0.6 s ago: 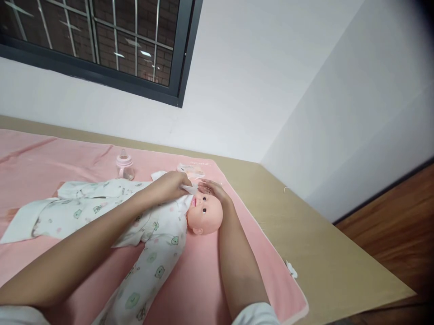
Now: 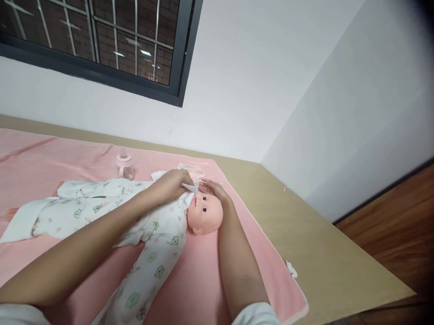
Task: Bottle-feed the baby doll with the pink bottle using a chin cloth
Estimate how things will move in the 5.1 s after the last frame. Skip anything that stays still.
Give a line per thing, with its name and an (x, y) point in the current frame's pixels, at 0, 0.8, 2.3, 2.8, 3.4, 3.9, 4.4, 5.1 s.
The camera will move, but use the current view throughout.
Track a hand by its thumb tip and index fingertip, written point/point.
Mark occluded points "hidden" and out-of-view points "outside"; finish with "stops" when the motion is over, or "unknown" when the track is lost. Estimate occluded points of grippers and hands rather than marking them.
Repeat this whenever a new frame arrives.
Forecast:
left hand: (187, 188)/(192, 193) (192, 193)/(191, 199) (189, 202)/(183, 201) (186, 201)/(184, 201) (185, 194)/(185, 196) (190, 192)/(192, 195) (195, 193)/(194, 195) (195, 194)/(195, 197)

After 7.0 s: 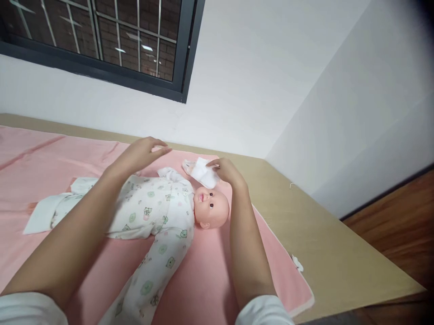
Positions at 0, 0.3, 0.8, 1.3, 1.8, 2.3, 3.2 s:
white chin cloth: (204, 172) (207, 167) (196, 163) stops
pink baby bottle: (132, 161) (132, 161) (132, 161) (132, 161) (131, 159) (133, 161) (180, 155)
clear bottle cap: hidden hidden hidden hidden (221, 184) (223, 182) (209, 140)
left hand: (171, 148)/(168, 150) (122, 138)/(124, 137) (118, 160)/(123, 150) (123, 160)/(123, 146) (125, 167)/(132, 146) (133, 166)/(135, 157) (179, 164)/(184, 140)
right hand: (216, 169)/(206, 167) (214, 162)/(208, 158) (203, 166)/(201, 159) (214, 165)/(212, 161) (222, 180)/(230, 172) (221, 183)/(230, 176) (205, 145)/(219, 125)

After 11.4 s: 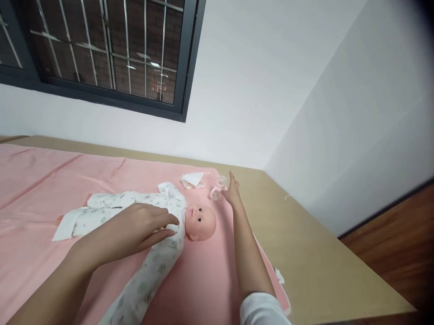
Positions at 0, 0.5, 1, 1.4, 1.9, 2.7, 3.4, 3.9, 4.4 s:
pink baby bottle: (218, 190) (217, 188) (203, 176) (180, 188) (175, 193) (140, 172) (128, 177) (131, 178) (134, 179)
clear bottle cap: (222, 181) (221, 180) (211, 164) (186, 172) (186, 180) (214, 189) (212, 194) stops
left hand: (171, 226)/(176, 229) (173, 202)/(178, 203) (178, 187)/(181, 181) (180, 197)/(183, 176) (166, 196)/(183, 180) (146, 178)/(142, 165) (135, 179)/(127, 172) unknown
right hand: (222, 191)/(230, 173) (216, 189)/(230, 173) (200, 177)/(224, 154) (173, 194)/(198, 157) (182, 191)/(198, 159) (212, 192)/(216, 182) (212, 188)/(218, 186) (213, 189)/(218, 188) (218, 187)/(219, 186)

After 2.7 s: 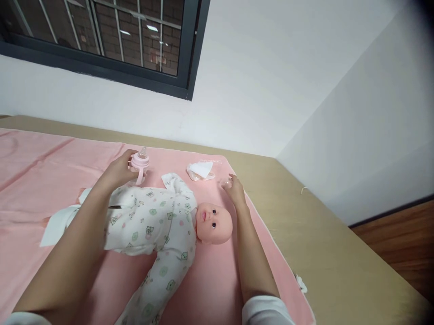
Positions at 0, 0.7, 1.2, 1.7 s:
pink baby bottle: (139, 164) (126, 169) (129, 171) (132, 175)
left hand: (147, 172)/(141, 156) (135, 172)/(125, 164) unknown
right hand: (224, 186)/(228, 174) (223, 182)/(230, 178) (225, 183)/(229, 180) (232, 181)/(231, 178)

